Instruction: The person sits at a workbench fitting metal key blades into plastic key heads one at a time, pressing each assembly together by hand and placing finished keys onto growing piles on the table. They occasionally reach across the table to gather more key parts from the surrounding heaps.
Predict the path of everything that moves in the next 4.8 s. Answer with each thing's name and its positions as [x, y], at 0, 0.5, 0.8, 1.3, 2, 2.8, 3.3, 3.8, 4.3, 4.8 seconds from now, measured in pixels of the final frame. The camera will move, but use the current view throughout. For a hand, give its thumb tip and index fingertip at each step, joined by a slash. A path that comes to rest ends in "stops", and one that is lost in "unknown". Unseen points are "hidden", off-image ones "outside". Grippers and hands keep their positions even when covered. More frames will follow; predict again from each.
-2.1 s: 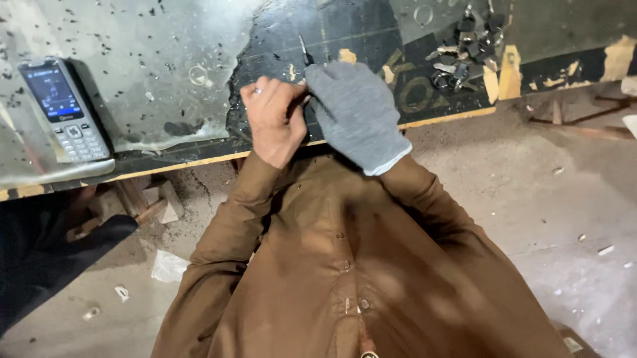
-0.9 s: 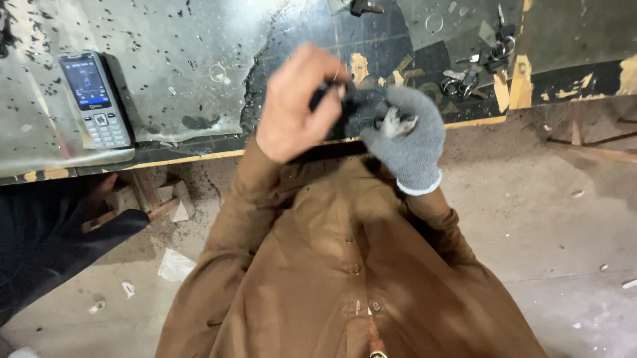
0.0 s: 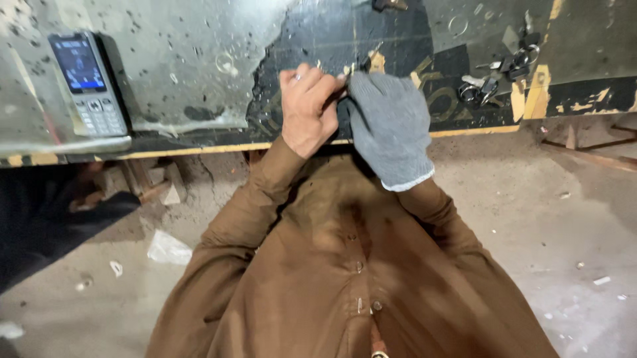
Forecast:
tape-wrapped trimming knife: [375, 93] [364, 94] hidden hidden hidden [358, 97] [397, 119] [418, 116] [395, 85] hidden
black-headed keys on a ring: [358, 68] [354, 67] [351, 59] [349, 59] [347, 55] [348, 68] [323, 112] hidden hidden hidden
black-headed keys on a ring: [388, 4] [388, 4] [388, 4] [388, 4] [388, 4] [388, 4] [388, 4] [375, 42] [366, 71] [359, 62]
left hand: [333, 95]/[342, 87] [338, 88]/[340, 81] [332, 83]/[338, 71] [334, 89]/[321, 52] [346, 72]/[338, 54] [334, 90]/[337, 77] [328, 103]/[332, 91] [360, 59]/[382, 34] [350, 81]/[353, 66] [334, 89]/[343, 80]
right hand: [355, 103]/[353, 78] [355, 101]/[359, 76] [345, 96]/[345, 69] [343, 94]/[342, 73] [377, 104]/[383, 91] [350, 99]/[348, 75] [382, 121]/[393, 80] [383, 122]/[421, 82] [376, 91]/[397, 60] [352, 98]/[355, 70]

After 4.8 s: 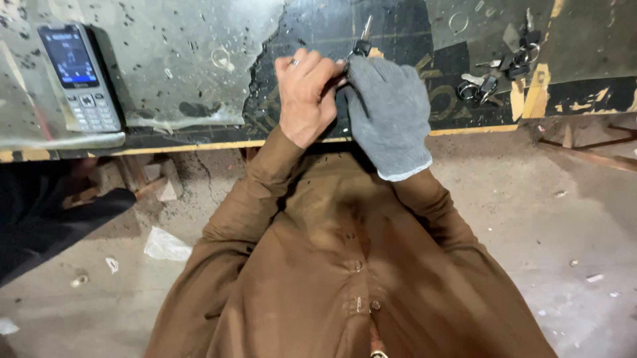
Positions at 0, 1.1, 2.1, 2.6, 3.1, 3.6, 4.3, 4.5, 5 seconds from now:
tape-wrapped trimming knife: hidden hidden hidden hidden [420, 116] [411, 119] [366, 102] [366, 99] [365, 92]
black-headed keys on a ring: [358, 54] [352, 37] [344, 56] [341, 61] hidden hidden hidden hidden hidden
black-headed keys on a ring: [530, 49] [530, 49] [530, 49] [530, 49] [530, 49] [457, 55] [351, 65] stops
left hand: [333, 82]/[341, 72] [339, 64]/[341, 51] [324, 87]/[322, 58] [332, 102]/[326, 66] [470, 34]/[477, 23] [386, 22]/outside [341, 81]/[338, 71] [331, 89]/[339, 81] [337, 83]/[342, 73]
right hand: [350, 91]/[353, 61] [354, 76]/[356, 58] [341, 101]/[339, 72] [349, 97]/[349, 75] [395, 127]/[423, 89] [380, 128]/[410, 92] [364, 108]/[371, 86] [350, 97]/[354, 78] [355, 96]/[358, 73]

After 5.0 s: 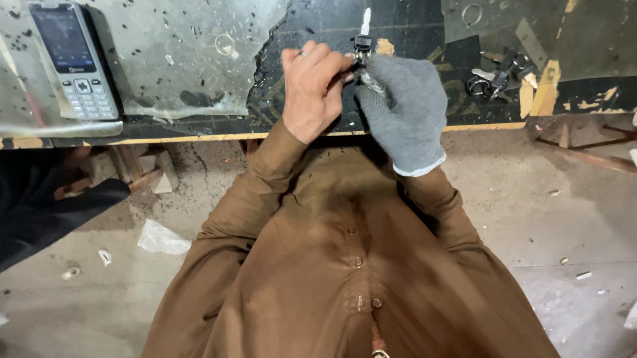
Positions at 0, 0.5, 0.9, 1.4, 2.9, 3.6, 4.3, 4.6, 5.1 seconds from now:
tape-wrapped trimming knife: [374, 85] [377, 91] hidden hidden [384, 174] [383, 94] [383, 87] [380, 90] [375, 96]
black-headed keys on a ring: [359, 54] [356, 46] [358, 47] [339, 44] hidden hidden hidden hidden hidden
black-headed keys on a ring: hidden hidden hidden hidden hidden [366, 55] [364, 55] [363, 55] [361, 39]
left hand: [345, 75]/[350, 65] [335, 67]/[328, 17] [338, 88]/[337, 47] [314, 75]/[321, 53] [404, 35]/[414, 15] [357, 73]/[360, 59] [348, 76]/[352, 59] [353, 77]/[358, 70] [342, 67]/[340, 25]
right hand: [364, 88]/[368, 64] [369, 95]/[376, 66] [352, 86]/[353, 58] [348, 108]/[350, 92] [363, 192]/[374, 159] [379, 101]/[393, 73] [372, 86]/[383, 61] [363, 89]/[367, 74] [373, 100]/[378, 74]

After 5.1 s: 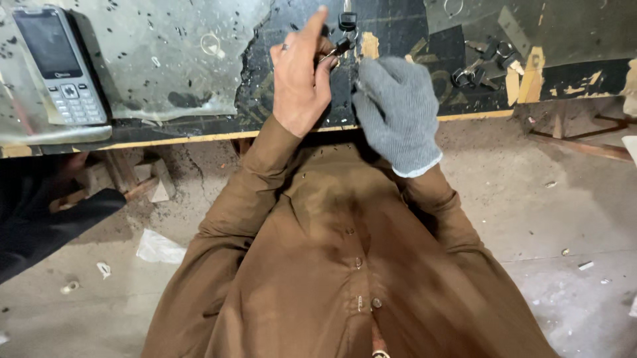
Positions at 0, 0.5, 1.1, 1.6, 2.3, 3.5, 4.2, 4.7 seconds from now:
tape-wrapped trimming knife: [362, 89] hidden hidden [412, 112] [403, 145] [360, 77] [370, 109] [395, 62]
black-headed keys on a ring: [345, 35] [346, 45] [344, 51] hidden hidden hidden hidden hidden
black-headed keys on a ring: [500, 54] [500, 54] [500, 54] [500, 54] hidden [335, 46] [340, 112] [352, 55]
left hand: [329, 63]/[324, 21] [328, 77]/[329, 48] [324, 95]/[318, 61] [303, 58]/[302, 28] unknown
right hand: [360, 94]/[364, 67] [346, 77]/[344, 56] [334, 90]/[330, 64] [399, 118]/[413, 75] [374, 155]/[393, 120] [348, 80]/[352, 56] [353, 110]/[376, 56] [365, 70]/[399, 22]

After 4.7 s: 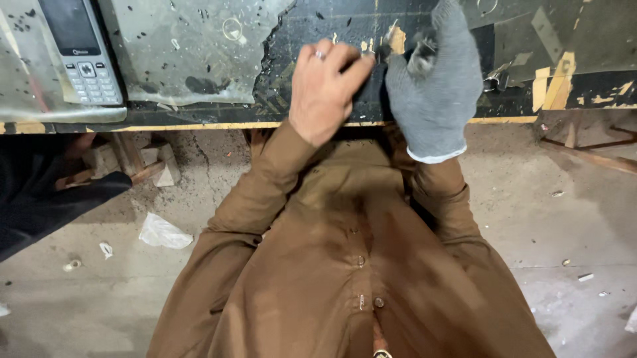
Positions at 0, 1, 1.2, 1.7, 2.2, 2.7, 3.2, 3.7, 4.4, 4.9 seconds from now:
tape-wrapped trimming knife: [422, 60] [383, 74] [380, 76] [372, 81] [369, 86] [401, 91] [425, 120] [432, 118] [390, 82] hidden
black-headed keys on a ring: [381, 50] [373, 37] [373, 35] [367, 36] [350, 40] [369, 94] hidden hidden hidden hidden
black-headed keys on a ring: [495, 83] [495, 83] [495, 83] [495, 83] [495, 83] [495, 83] [495, 83] [440, 64] [369, 40] [366, 43]
left hand: [349, 80]/[367, 56] [349, 66]/[357, 54] [350, 71]/[354, 63] [342, 60]/[335, 15] [332, 67]/[335, 41] [350, 118]/[363, 88] [490, 69]/[545, 36] unknown
right hand: [389, 66]/[431, 18] [372, 79]/[379, 51] [364, 76]/[364, 57] [367, 86]/[375, 53] [363, 94]/[367, 64] [409, 78]/[408, 48] [413, 109]/[427, 95] [404, 133]/[432, 84] [389, 92]/[403, 65] [372, 82]/[375, 56]

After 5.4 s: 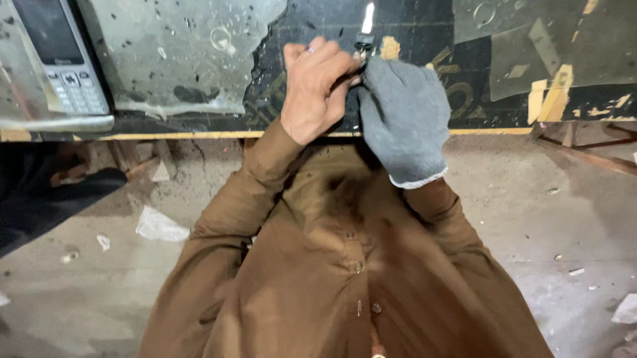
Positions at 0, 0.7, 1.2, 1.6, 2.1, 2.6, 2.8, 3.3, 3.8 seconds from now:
tape-wrapped trimming knife: hidden hidden hidden [410, 92] [423, 77] [358, 84] [365, 85] [382, 87] [399, 89]
black-headed keys on a ring: [363, 50] [360, 45] [340, 64] [345, 101] [346, 76] [347, 53] [348, 48] [352, 46] hidden
left hand: [352, 78]/[355, 71] [344, 78]/[340, 41] [330, 93]/[325, 66] [336, 112]/[342, 90] [344, 108]/[350, 95] [326, 85]/[336, 74] [327, 82]/[339, 73] [331, 73]/[339, 65] outside
right hand: [365, 90]/[368, 76] [355, 82]/[357, 57] [346, 106]/[347, 80] [379, 113]/[396, 58] [382, 86]/[422, 38] [354, 92]/[362, 65] [345, 89]/[347, 67] [348, 84]/[349, 56] [388, 90]/[412, 54]

